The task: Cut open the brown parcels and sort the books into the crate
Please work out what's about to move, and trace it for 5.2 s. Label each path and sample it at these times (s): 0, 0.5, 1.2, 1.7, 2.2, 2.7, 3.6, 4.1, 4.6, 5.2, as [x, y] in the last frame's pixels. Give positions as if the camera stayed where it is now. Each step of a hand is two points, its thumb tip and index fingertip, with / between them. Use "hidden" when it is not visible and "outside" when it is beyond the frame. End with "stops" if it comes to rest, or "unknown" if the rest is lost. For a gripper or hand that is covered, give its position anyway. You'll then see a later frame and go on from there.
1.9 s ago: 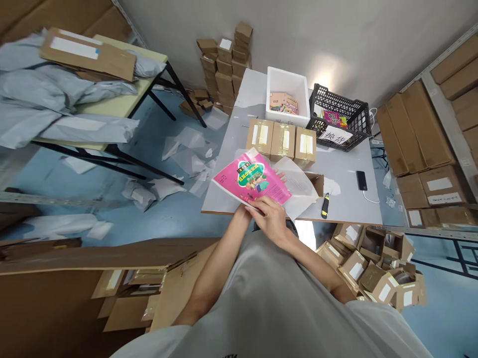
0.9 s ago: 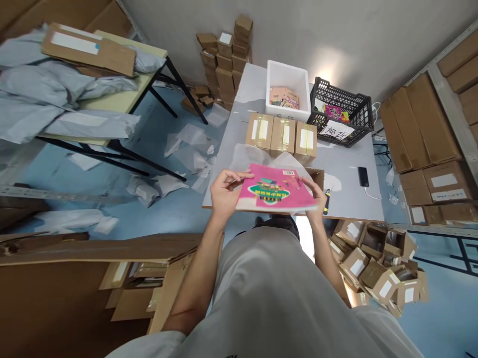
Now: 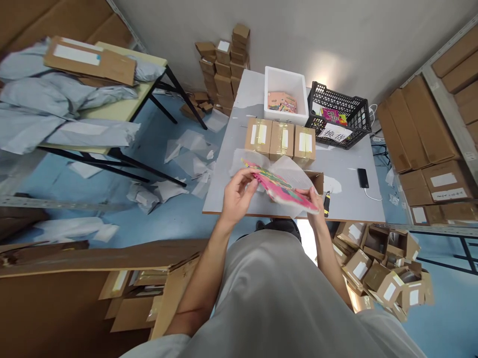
pink children's book: [281, 188] [316, 201] [319, 153] [321, 113] stops
white foam wrapping sheet: [280, 174] [280, 174] [280, 174] [280, 174] [285, 181] [276, 176] [260, 174] [264, 178] [268, 196] [272, 190]
left hand: [257, 179]/[259, 174] [324, 213]/[336, 203] [330, 145]/[330, 129] [284, 137]/[280, 130] [264, 173]/[257, 170] [260, 177]/[259, 179] [243, 180]/[243, 183] [249, 182]/[246, 186] [238, 187]/[245, 182] [254, 188]/[255, 183]
right hand: [310, 185]/[295, 192] [318, 199]/[302, 196] [349, 147]/[350, 142] [328, 146]/[326, 149] [314, 175]/[314, 177] [293, 183]/[298, 187] [277, 174]/[279, 168] [285, 183]/[285, 184] [299, 185]/[288, 180] [289, 185]/[289, 181]

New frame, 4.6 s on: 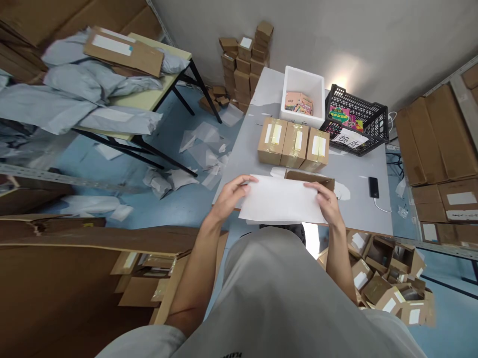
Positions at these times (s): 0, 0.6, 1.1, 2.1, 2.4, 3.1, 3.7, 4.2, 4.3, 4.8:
white foam wrapping sheet: [281, 200] [285, 194] [283, 207] [310, 186] [304, 189] [333, 208] [396, 267] outside outside hidden
open brown cardboard box: [310, 180] [310, 180] [310, 180] [310, 186] [307, 187] [340, 210] [412, 275] outside outside [393, 280]
left hand: [253, 187]/[259, 182] [268, 190]/[267, 184] [260, 185]/[257, 191] [291, 176]/[291, 177] [284, 184]/[280, 183] [309, 197]/[303, 197] [380, 260]/[371, 256] [456, 312]/[452, 305] [456, 312]/[454, 308] [366, 258]/[361, 255]
right hand: [314, 193]/[302, 186] [302, 191]/[302, 185] [314, 196]/[306, 199] [338, 184]/[338, 187] [329, 191]/[332, 194] [361, 230]/[359, 235] [432, 293]/[425, 297] outside outside [388, 269]/[383, 266]

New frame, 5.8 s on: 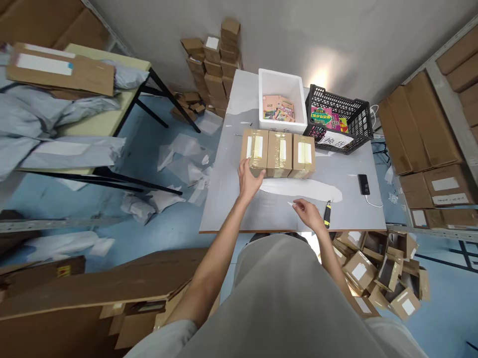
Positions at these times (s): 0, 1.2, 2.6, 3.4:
taped brown parcel: [255, 150] [265, 201] [281, 208] [281, 208]
left hand: [263, 171]/[250, 158] [261, 223]/[252, 196] unknown
right hand: [293, 205]/[291, 204] [294, 203]/[293, 199] [301, 220]/[300, 209] [306, 217]/[303, 209]

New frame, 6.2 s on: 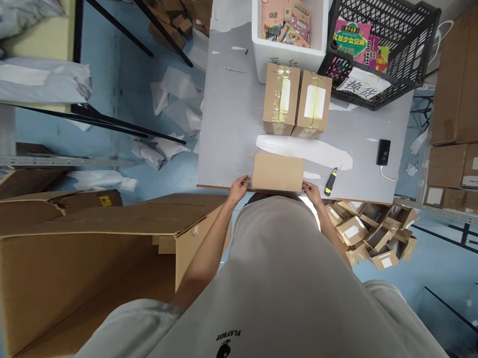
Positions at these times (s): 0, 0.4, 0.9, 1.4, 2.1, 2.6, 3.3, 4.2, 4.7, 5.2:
taped brown parcel: [278, 173] [278, 168] [277, 176] [276, 175] [275, 172] [274, 172] [273, 169] [283, 170] [292, 172] [285, 170]
left hand: [253, 179]/[253, 177] [259, 184]/[258, 178] [255, 170]/[254, 170] [252, 186]/[253, 174] [254, 177]/[253, 173] [249, 188]/[252, 178] [248, 167]/[247, 164] [253, 163]/[253, 162] [268, 167]/[267, 165] [270, 166]/[265, 164]
right hand: [302, 182]/[298, 182] [297, 184]/[297, 182] [299, 173]/[298, 182] [295, 190]/[296, 184] [297, 177]/[295, 176] [294, 190]/[292, 184] [298, 170]/[297, 171] [311, 165]/[309, 167] [313, 170]/[312, 167] [303, 172]/[298, 163]

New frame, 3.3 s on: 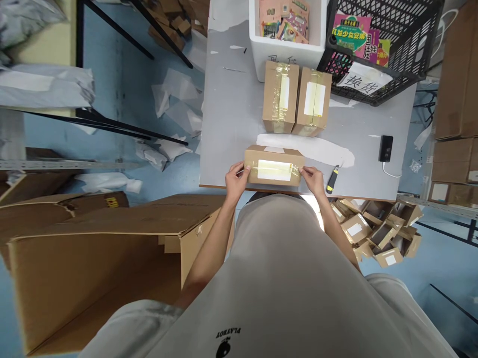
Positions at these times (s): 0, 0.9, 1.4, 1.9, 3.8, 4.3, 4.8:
taped brown parcel: [274, 167] [285, 168] [295, 170] [288, 169] [279, 168] [303, 167] [309, 166]
left hand: [249, 166]/[248, 163] [254, 162]/[254, 161] [269, 165]/[267, 164] [271, 165]/[266, 162] [254, 169]/[254, 166] [313, 195]/[310, 177] [314, 196]/[315, 175]
right hand: [299, 168]/[298, 169] [312, 163]/[311, 165] [314, 168]/[313, 164] [303, 170]/[299, 161] unknown

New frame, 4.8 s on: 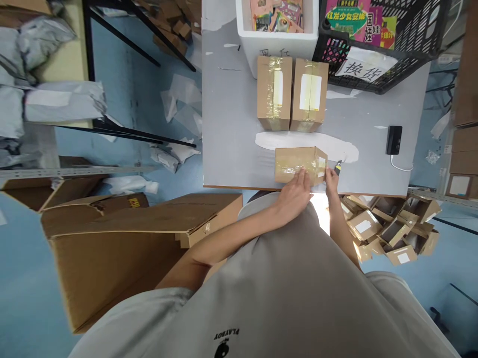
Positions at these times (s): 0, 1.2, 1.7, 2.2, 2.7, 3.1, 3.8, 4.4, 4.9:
taped brown parcel: [300, 165] [263, 160] [279, 159] [274, 164] [273, 169] stops
taped brown parcel: [274, 91] [274, 91] [274, 91] [274, 91] [274, 91] [272, 92] [291, 95] [305, 98] [305, 98]
taped brown parcel: [309, 93] [309, 93] [309, 93] [309, 93] [309, 93] [306, 95] [337, 104] [340, 101] [340, 101]
black and yellow utility knife: [338, 168] [338, 168] [338, 168] [338, 168] [338, 168] [338, 168] [338, 168] [326, 173] [297, 159]
left hand: [311, 194]/[312, 173] [257, 160]/[257, 164] [264, 161]/[262, 158] [252, 178]/[254, 175] [261, 113]/[256, 108] [270, 113]/[263, 104] unknown
right hand: [328, 165]/[320, 171] [253, 186]/[256, 170] [296, 168]/[307, 160] [300, 186]/[297, 180] [318, 122]/[324, 119] [309, 120]/[316, 115] [338, 134]/[344, 134] [325, 176]/[329, 174] [309, 153]/[311, 156]

